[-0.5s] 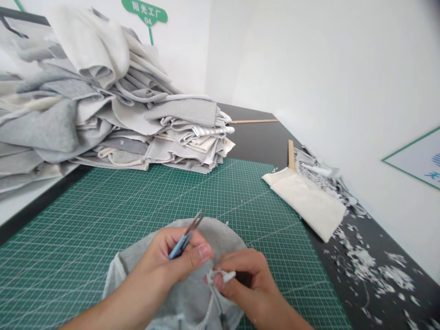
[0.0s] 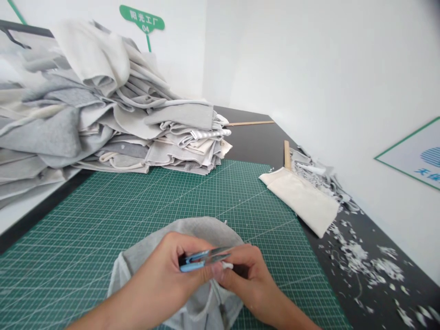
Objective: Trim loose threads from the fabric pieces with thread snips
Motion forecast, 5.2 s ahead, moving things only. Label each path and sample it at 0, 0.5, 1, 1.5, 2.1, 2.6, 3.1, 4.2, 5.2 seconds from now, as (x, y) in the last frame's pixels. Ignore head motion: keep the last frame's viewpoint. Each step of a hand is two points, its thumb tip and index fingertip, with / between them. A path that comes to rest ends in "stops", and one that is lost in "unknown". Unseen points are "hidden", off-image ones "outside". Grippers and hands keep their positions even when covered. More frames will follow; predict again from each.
blue thread snips: (205, 258) (209, 190) (174, 225) (163, 244) (163, 247) (161, 250) (165, 253) stops
gray fabric piece with white seams: (196, 293) (180, 276) (185, 284) (195, 274) stops
left hand: (224, 266)/(222, 276) (233, 197)/(215, 213) (190, 223)/(198, 216) (161, 249)/(188, 230) (159, 251)/(187, 234) (163, 249)/(185, 233) (161, 253)/(187, 235) (158, 254)/(187, 236) (151, 258)/(186, 238)
right hand: (213, 271)/(223, 298) (214, 271)/(207, 285) outside/(221, 312) (313, 282)/(304, 263) (220, 241)/(218, 249) (273, 210)/(273, 219) (219, 245)/(218, 240) (359, 243)/(360, 233) (211, 246)/(207, 259)

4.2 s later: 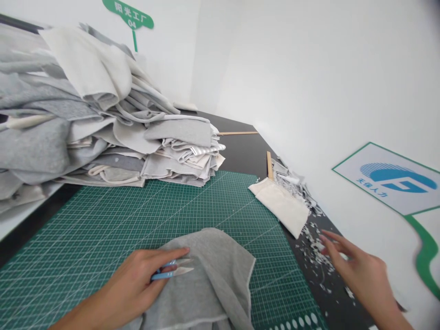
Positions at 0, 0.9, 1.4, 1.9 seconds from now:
right hand: (322, 242)/(322, 234) (216, 259)/(213, 270) (344, 255)/(337, 247) (292, 240)/(282, 229)

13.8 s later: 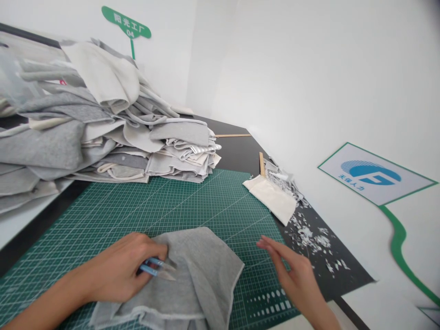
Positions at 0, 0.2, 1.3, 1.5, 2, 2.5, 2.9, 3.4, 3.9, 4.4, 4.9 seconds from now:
blue thread snips: (157, 269) (158, 267) (163, 240) (160, 232) (158, 239) (150, 247) (142, 244) (140, 243) (137, 254) (135, 270) (135, 267)
gray fabric piece with white seams: (187, 279) (184, 281) (193, 250) (189, 249) (188, 250) (190, 243) (195, 247) (191, 248) stops
left hand: (148, 265)/(152, 272) (150, 264)/(155, 272) (164, 241)/(179, 228) (169, 233)/(179, 224) (170, 243)/(180, 233) (157, 257)/(167, 243) (152, 246)/(161, 236) (150, 244)/(161, 235) (148, 261)/(161, 248) (145, 283)/(133, 293) (146, 280)/(142, 287)
right hand: (270, 250)/(261, 236) (230, 272)/(218, 249) (233, 222)/(221, 216) (210, 262)/(201, 245) (201, 254)/(190, 253) (193, 285)/(179, 267) (131, 303)/(151, 281) (151, 281)/(147, 274) (162, 277)/(150, 278) (167, 278)/(157, 273) (153, 282)/(147, 283)

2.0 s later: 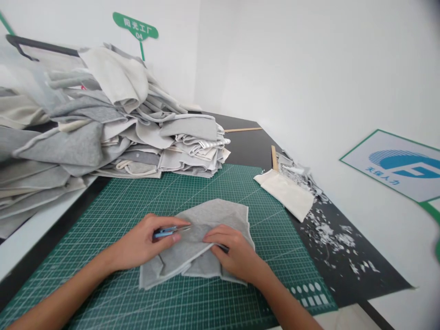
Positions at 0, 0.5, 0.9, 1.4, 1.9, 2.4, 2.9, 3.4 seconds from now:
blue thread snips: (171, 231) (164, 238) (157, 234) (155, 233) (152, 243) (151, 257) (151, 255) (146, 252)
left hand: (182, 235)/(191, 226) (170, 247)/(180, 235) (165, 237)/(174, 228) (163, 235)/(174, 227) (162, 251)/(174, 239) (160, 270)/(150, 279) (161, 268)/(158, 274) (156, 262)/(170, 252)
right hand: (213, 247)/(202, 245) (205, 275)/(191, 257) (149, 287)/(166, 269) (167, 269)/(163, 263) (175, 266)/(164, 266) (180, 267)/(170, 262) (167, 269)/(162, 270) (171, 268)/(164, 270)

